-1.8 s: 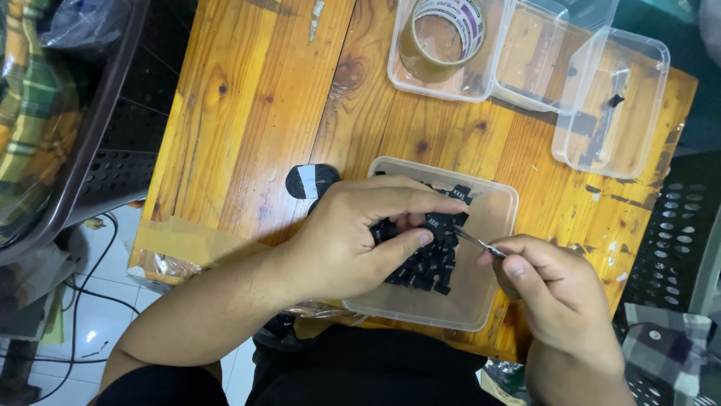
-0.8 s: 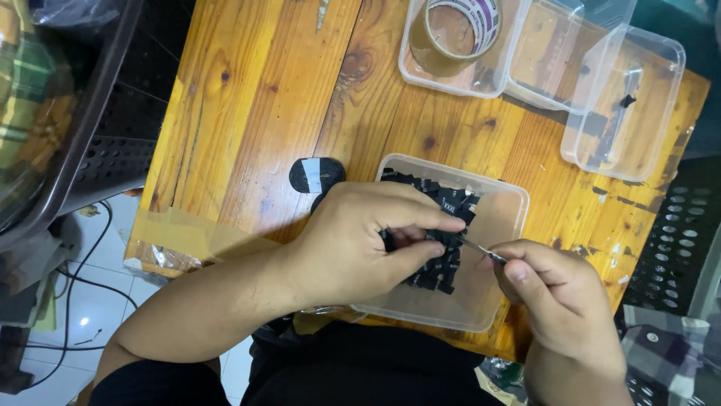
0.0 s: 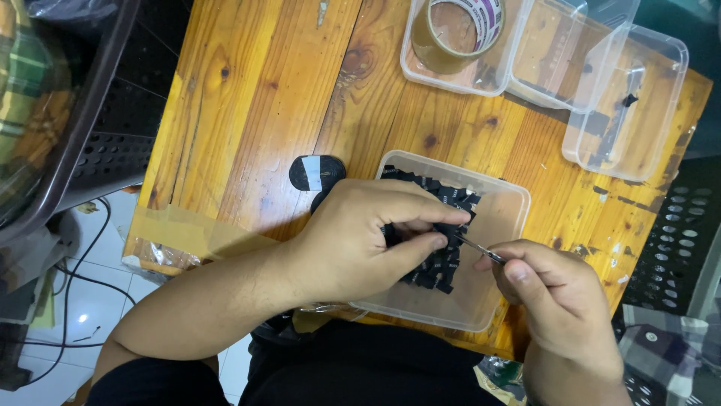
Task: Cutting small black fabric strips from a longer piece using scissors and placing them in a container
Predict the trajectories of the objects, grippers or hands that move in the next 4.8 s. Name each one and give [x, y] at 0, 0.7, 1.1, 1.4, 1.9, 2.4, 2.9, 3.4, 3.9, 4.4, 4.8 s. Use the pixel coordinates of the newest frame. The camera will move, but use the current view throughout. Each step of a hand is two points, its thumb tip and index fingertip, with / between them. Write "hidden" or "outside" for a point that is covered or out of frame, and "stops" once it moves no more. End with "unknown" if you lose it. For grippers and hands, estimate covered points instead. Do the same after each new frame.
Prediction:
left hand: [447, 238]/[469, 216] [450, 244]/[465, 217] stops
right hand: [512, 263]/[479, 266] [511, 261]/[481, 262] [505, 262]/[482, 260] [504, 261]/[477, 265] [495, 262]/[474, 262] [494, 261]/[475, 257] [499, 264]/[476, 260] stops

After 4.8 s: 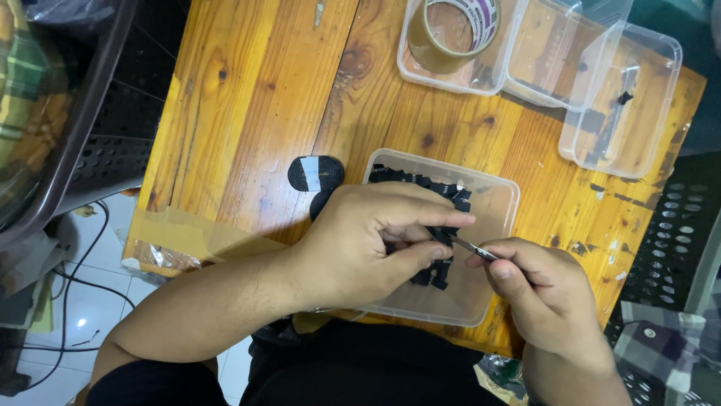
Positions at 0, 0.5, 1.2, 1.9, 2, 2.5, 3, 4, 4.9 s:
black thread snips: [477, 249] [479, 250] [480, 250] [477, 249] [477, 250] [477, 250] [479, 252] [525, 229] [639, 233]
long black fabric label ribbon: [442, 233] [440, 230] [442, 231] [442, 230] [442, 230] [443, 231] [441, 233] [454, 263] [515, 244]
left hand: [449, 249]/[468, 216] [448, 247]/[466, 210] [448, 249]/[468, 209] [450, 248]/[470, 208] [448, 248]/[468, 207] [450, 251]/[471, 209] [442, 250]/[470, 212] [451, 281]/[487, 196] [451, 246]/[457, 167]
right hand: [496, 265]/[475, 258] [503, 264]/[478, 262] [503, 262]/[476, 262] [502, 262]/[475, 262] [503, 262]/[474, 261] [501, 261]/[474, 261] [505, 263]/[479, 261] [462, 259]/[504, 269] [546, 250]/[589, 262]

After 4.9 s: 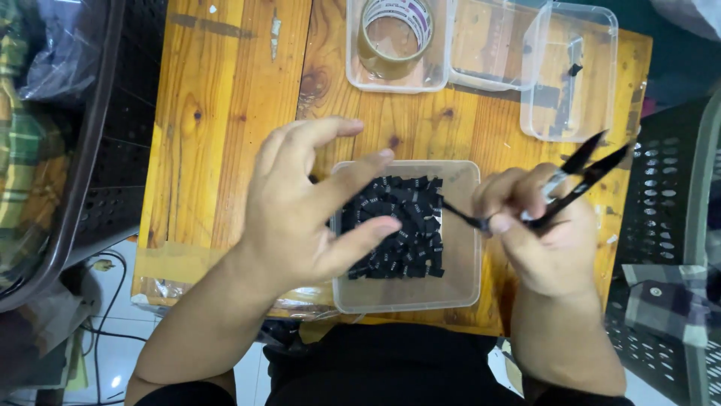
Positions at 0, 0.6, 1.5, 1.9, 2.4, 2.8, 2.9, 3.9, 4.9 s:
black thread snips: [569, 186] [544, 199] [544, 194] [471, 248] [433, 251] [427, 253] [425, 251] [423, 250] [489, 211]
long black fabric label ribbon: [467, 218] [432, 239] [430, 228] [405, 205] [407, 210] [408, 219] [411, 222] [404, 227] [420, 232]
left hand: [396, 226]/[391, 156] [423, 249]/[418, 255] [410, 237]/[413, 245] [385, 214]/[392, 227] [390, 223]/[390, 234] [394, 231]/[392, 239] [393, 233]/[392, 241] [395, 233]/[394, 244] [399, 237]/[417, 221]
right hand: [495, 218]/[533, 221] [461, 229]/[500, 230] [459, 221]/[498, 225] [494, 261]/[448, 268] [452, 267]/[426, 283] [443, 267]/[422, 286] [442, 267]/[424, 288] [440, 266]/[424, 290] [451, 231]/[443, 233]

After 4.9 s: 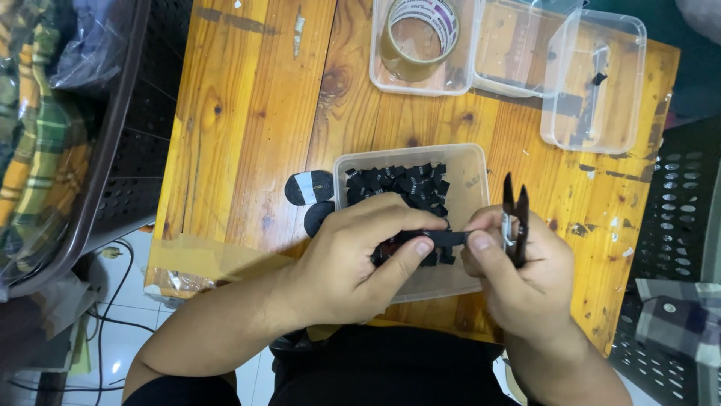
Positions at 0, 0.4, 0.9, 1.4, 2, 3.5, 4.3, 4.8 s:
black thread snips: [515, 220] [511, 219] [469, 257] [447, 252] [444, 251] stops
long black fabric label ribbon: [444, 238] [446, 240] [433, 215] [439, 222] [434, 225] [432, 220] [432, 224] [425, 228]
left hand: [426, 243]/[443, 227] [430, 246]/[432, 251] [420, 225]/[421, 237] [420, 232]/[420, 243] [419, 235]/[420, 246] [413, 232]/[410, 246] [418, 231]/[416, 249] [414, 233]/[413, 254]
right hand: [474, 238]/[464, 239] [476, 235]/[465, 235] [490, 273]/[466, 303] [465, 269]/[444, 296] [463, 270]/[442, 297] [458, 272]/[436, 295] stops

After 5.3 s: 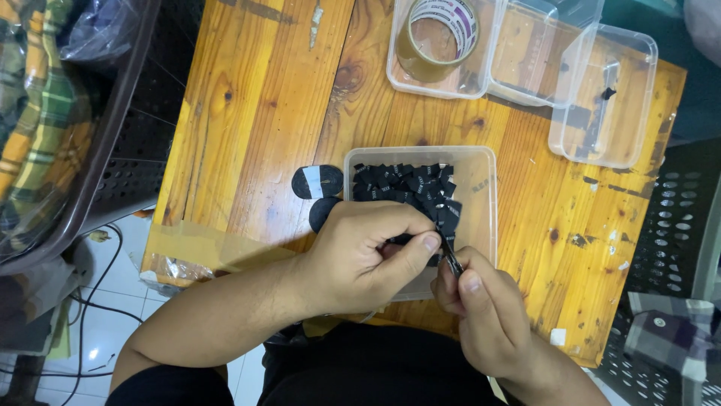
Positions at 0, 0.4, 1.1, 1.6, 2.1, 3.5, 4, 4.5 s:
black thread snips: [449, 255] [449, 253] [562, 177] [562, 163] [579, 165] [559, 240] [473, 270] [464, 262]
long black fabric label ribbon: [445, 221] [438, 227] [426, 217] [310, 162] [241, 284] [420, 246] [456, 231] [460, 240]
clear plastic container of black fabric pieces: [419, 223] [419, 223] [419, 223] [458, 213] [481, 213] [443, 212] stops
left hand: [432, 236]/[428, 253] [433, 231]/[429, 252] [419, 219]/[425, 225] [294, 169]/[309, 178] [156, 263]/[154, 248] [445, 239]/[447, 245] [445, 237]/[447, 244] [446, 248]/[447, 260]
right hand: [468, 275]/[446, 298] [469, 273]/[449, 299] [485, 200]/[542, 201] [522, 194]/[546, 190] [536, 193]/[565, 193] [581, 259]/[529, 270] [493, 286]/[465, 314] [484, 287]/[459, 309]

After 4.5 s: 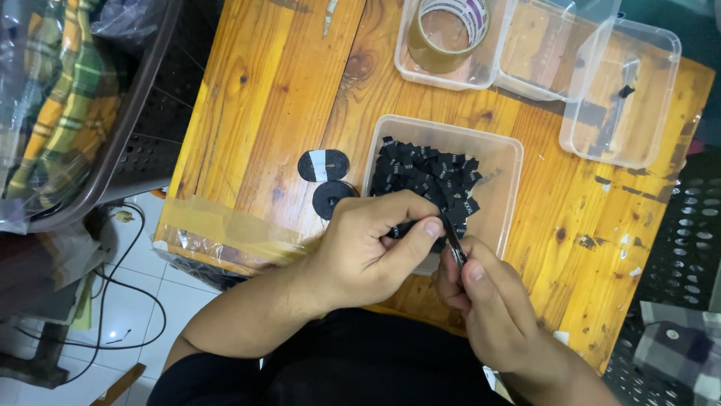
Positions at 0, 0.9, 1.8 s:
left hand: [433, 222]/[436, 236] [430, 221]/[429, 240] [426, 223]/[423, 244]

